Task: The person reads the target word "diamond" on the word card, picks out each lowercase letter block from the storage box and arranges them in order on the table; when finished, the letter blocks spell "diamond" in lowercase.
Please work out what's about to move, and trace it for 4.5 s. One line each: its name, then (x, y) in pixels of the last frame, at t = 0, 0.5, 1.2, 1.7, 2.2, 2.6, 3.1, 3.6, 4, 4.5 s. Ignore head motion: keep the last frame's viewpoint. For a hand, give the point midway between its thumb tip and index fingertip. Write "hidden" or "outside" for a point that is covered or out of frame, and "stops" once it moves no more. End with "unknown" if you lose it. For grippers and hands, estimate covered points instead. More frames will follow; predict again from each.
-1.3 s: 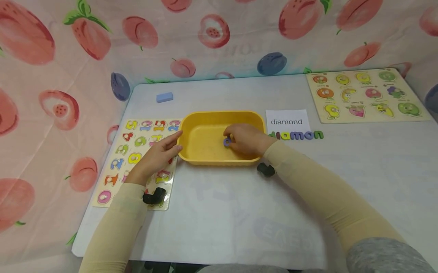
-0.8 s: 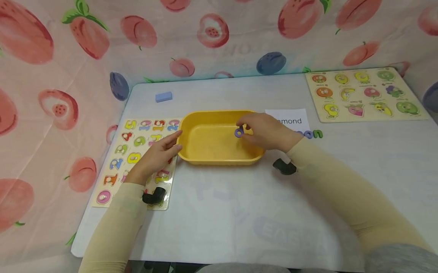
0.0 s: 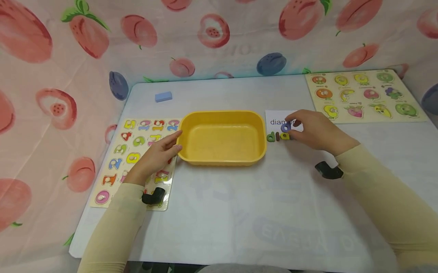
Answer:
blue lowercase letter d block: (285, 127) (310, 131) (327, 132) stops
right hand: (287, 128) (312, 131) (328, 132) (331, 133) (331, 134) (329, 135) stops

